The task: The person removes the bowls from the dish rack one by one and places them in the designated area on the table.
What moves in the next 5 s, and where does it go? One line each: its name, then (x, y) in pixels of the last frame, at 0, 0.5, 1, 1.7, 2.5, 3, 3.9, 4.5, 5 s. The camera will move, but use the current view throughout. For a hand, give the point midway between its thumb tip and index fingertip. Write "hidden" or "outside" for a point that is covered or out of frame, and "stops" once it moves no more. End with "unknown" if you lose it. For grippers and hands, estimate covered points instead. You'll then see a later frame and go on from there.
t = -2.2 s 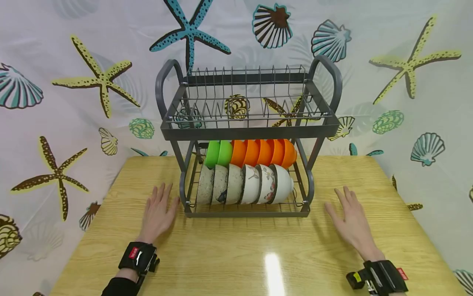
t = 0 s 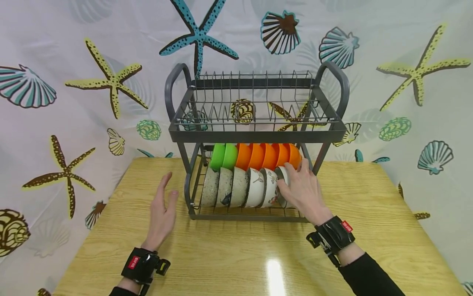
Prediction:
white bowl with dark rim: (285, 186) (292, 185) (300, 191) (282, 214) (269, 222) (273, 221) (352, 186) (333, 181) (329, 179)
left hand: (178, 179) (201, 176) (237, 188) (273, 229) (258, 241) (262, 238) (258, 222) stops
right hand: (283, 170) (292, 170) (306, 176) (286, 195) (275, 218) (279, 245) (340, 206) (322, 196) (318, 192)

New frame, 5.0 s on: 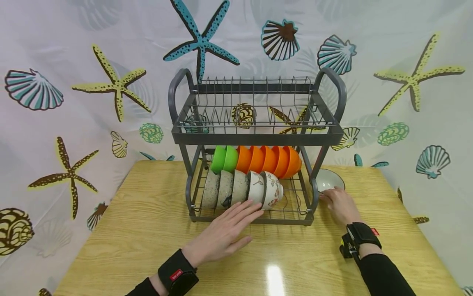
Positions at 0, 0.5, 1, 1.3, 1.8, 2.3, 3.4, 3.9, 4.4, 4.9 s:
white bowl with red floral pattern: (273, 190) (273, 190) (273, 190) (273, 190) (275, 190) (283, 192) (284, 218) (281, 220) (291, 217) (342, 197)
left hand: (259, 221) (263, 212) (268, 196) (271, 191) (272, 188) (274, 192) (271, 221) (267, 229) (269, 224) (256, 217)
right hand: (318, 195) (321, 188) (326, 196) (324, 201) (321, 203) (322, 202) (291, 221) (286, 239) (295, 238) (331, 219)

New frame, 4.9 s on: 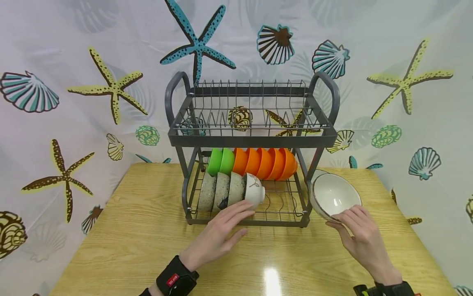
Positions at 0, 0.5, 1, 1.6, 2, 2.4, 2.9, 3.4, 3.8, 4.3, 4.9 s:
white bowl with red floral pattern: (336, 197) (341, 186) (332, 180) (328, 179) stops
left hand: (252, 219) (251, 219) (251, 220) (251, 220) (252, 220) (252, 218) (249, 208) (247, 200) (251, 194) (252, 190) (254, 190)
right hand: (326, 220) (329, 202) (322, 193) (318, 190) (315, 189) (313, 189) (318, 187) (320, 193) (320, 198) (318, 200) (317, 201)

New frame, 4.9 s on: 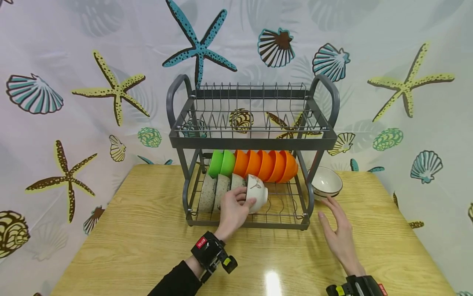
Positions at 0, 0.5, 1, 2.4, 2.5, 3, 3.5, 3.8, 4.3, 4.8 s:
white bowl with branch pattern: (256, 194) (258, 195) (260, 200) (266, 227) (267, 228) (291, 226) (332, 217) (345, 212) (347, 199) (340, 185)
left hand: (255, 192) (253, 191) (253, 200) (259, 232) (259, 233) (255, 216) (251, 214) (251, 215) (251, 218) (251, 219)
right hand: (318, 203) (323, 202) (309, 201) (271, 240) (271, 242) (292, 243) (322, 235) (333, 231) (332, 214) (327, 199)

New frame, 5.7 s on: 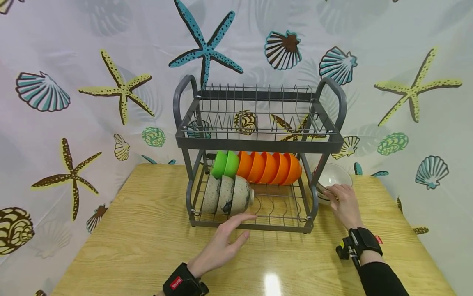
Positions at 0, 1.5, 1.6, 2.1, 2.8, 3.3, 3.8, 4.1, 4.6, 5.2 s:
speckled gray bowl with blue pattern: (242, 195) (242, 195) (242, 195) (242, 195) (242, 195) (245, 194) (246, 194) (246, 193) (247, 193) (255, 198)
left hand: (254, 221) (249, 214) (247, 212) (240, 202) (239, 197) (242, 193) (244, 192) (244, 192) (244, 194) (249, 208)
right hand: (322, 190) (327, 191) (327, 192) (328, 200) (325, 206) (325, 207) (324, 206) (327, 207) (334, 202) (335, 199)

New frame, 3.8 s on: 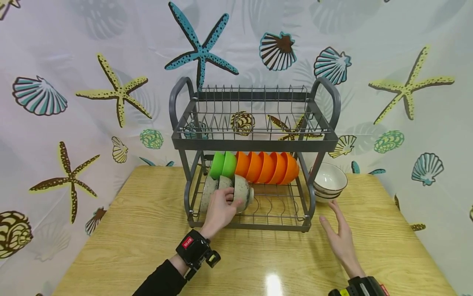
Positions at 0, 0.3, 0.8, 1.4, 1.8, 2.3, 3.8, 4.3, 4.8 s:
speckled gray bowl with blue pattern: (242, 194) (243, 193) (244, 192) (251, 198) (259, 205) (268, 217) (311, 229) (343, 226) (343, 225)
left hand: (241, 192) (241, 192) (241, 194) (246, 208) (256, 218) (262, 231) (262, 229) (256, 223) (254, 222)
right hand: (321, 205) (324, 205) (331, 201) (331, 197) (309, 199) (297, 204) (316, 214) (344, 216) (346, 214)

